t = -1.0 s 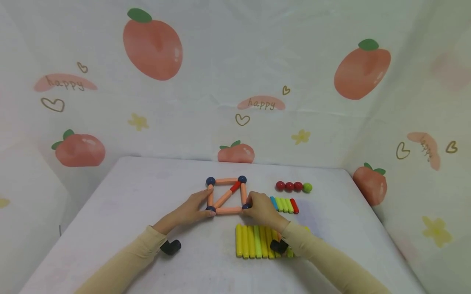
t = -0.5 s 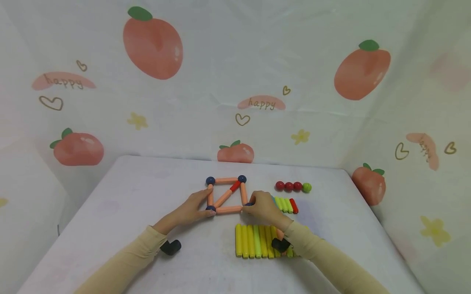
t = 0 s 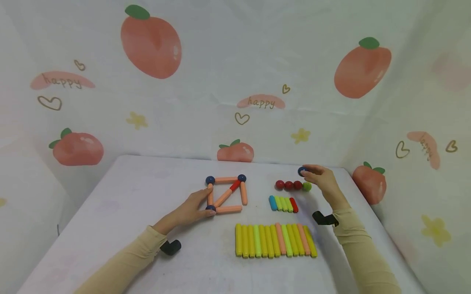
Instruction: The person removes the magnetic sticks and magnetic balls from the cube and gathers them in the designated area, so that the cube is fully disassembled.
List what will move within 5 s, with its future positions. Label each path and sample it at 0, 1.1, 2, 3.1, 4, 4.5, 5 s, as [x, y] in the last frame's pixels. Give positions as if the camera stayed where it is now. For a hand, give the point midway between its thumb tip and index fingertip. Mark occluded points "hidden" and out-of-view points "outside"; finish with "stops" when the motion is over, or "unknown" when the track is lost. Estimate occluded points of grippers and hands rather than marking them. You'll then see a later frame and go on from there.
dark blue magnetic ball: [302, 171] [315, 185] stops
dark blue magnetic ball: [210, 180] [210, 180] [210, 180] [210, 181] [209, 181] [208, 182] [200, 185]
dark blue magnetic ball: [241, 178] [241, 178] [241, 178] [241, 178] [239, 177] [238, 177] [229, 174]
long peach magnetic stick: [244, 194] [244, 194] [244, 194] [244, 194] [242, 190] [241, 188] [235, 186]
long peach magnetic stick: [226, 180] [226, 180] [226, 180] [226, 180] [224, 180] [224, 180] [214, 181]
short red magnetic stick: [235, 185] [235, 185] [235, 185] [235, 185] [233, 185] [232, 185] [225, 183]
right hand: [301, 172] [315, 183] [319, 175] [217, 210] [216, 212] [218, 211] [224, 204]

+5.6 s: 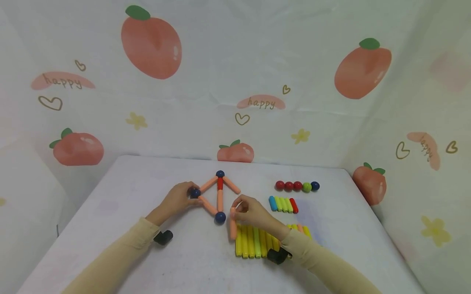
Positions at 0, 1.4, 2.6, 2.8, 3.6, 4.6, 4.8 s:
dark blue magnetic ball: [220, 217] [234, 211] [235, 212] [236, 210] [240, 206] [284, 177] [287, 174]
dark blue magnetic ball: [194, 193] [197, 206] [199, 210] [201, 209] stops
dark blue magnetic ball: [220, 174] [204, 177] stops
long peach magnetic stick: [233, 224] [233, 237] stops
long peach magnetic stick: [208, 205] [216, 209] [218, 211] stops
long peach magnetic stick: [232, 185] [220, 180] stops
long peach magnetic stick: [208, 184] [201, 191] stops
short red magnetic stick: [220, 184] [210, 185] stops
left hand: [197, 197] [196, 209] [200, 202] stops
right hand: [229, 214] [227, 227] [233, 212] [231, 212] [233, 211] [281, 178] [286, 173]

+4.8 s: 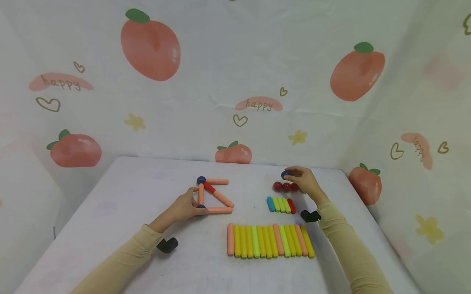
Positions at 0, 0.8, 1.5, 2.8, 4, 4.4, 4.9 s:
long peach magnetic stick: [219, 210] [219, 210] [219, 210] [218, 211] [222, 216] [223, 229] [224, 238]
right hand: [283, 174] [281, 177] [267, 172] [203, 211] [214, 204] [218, 214] [219, 224]

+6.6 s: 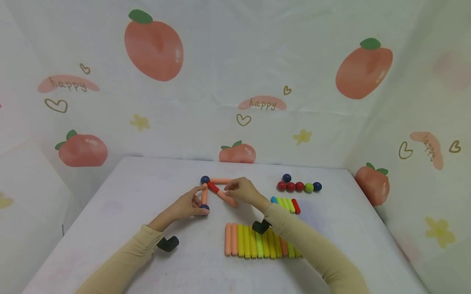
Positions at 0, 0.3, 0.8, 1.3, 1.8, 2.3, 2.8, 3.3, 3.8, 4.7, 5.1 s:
long peach magnetic stick: [227, 198] [227, 199] [226, 201] [225, 202] [221, 213] [221, 232] [222, 238] stops
right hand: [222, 195] [217, 193] [216, 195] [217, 194] [215, 202] [215, 219] [216, 224] [218, 225] [218, 225] [209, 179] [208, 181]

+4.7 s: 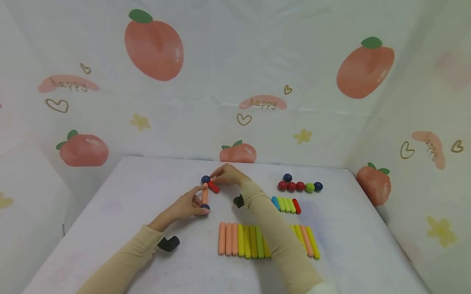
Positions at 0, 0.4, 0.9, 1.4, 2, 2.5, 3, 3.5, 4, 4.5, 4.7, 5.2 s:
long peach magnetic stick: [220, 180] [220, 181] [220, 181] [224, 187] [218, 220] [215, 234] [216, 239] stops
right hand: [209, 179] [209, 180] [209, 180] [210, 182] [210, 208] [207, 223] [211, 227] [212, 226] [212, 187] [206, 185] [207, 186] [210, 186]

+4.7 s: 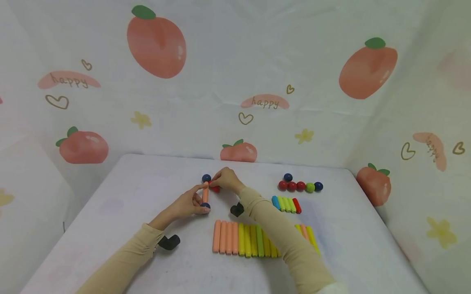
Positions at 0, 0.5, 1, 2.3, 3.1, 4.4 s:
short red magnetic stick: [215, 187] [217, 188] [222, 188] [266, 199] [271, 203] hidden
right hand: [208, 184] [211, 185] [214, 184] [263, 195] [267, 197] [223, 178]

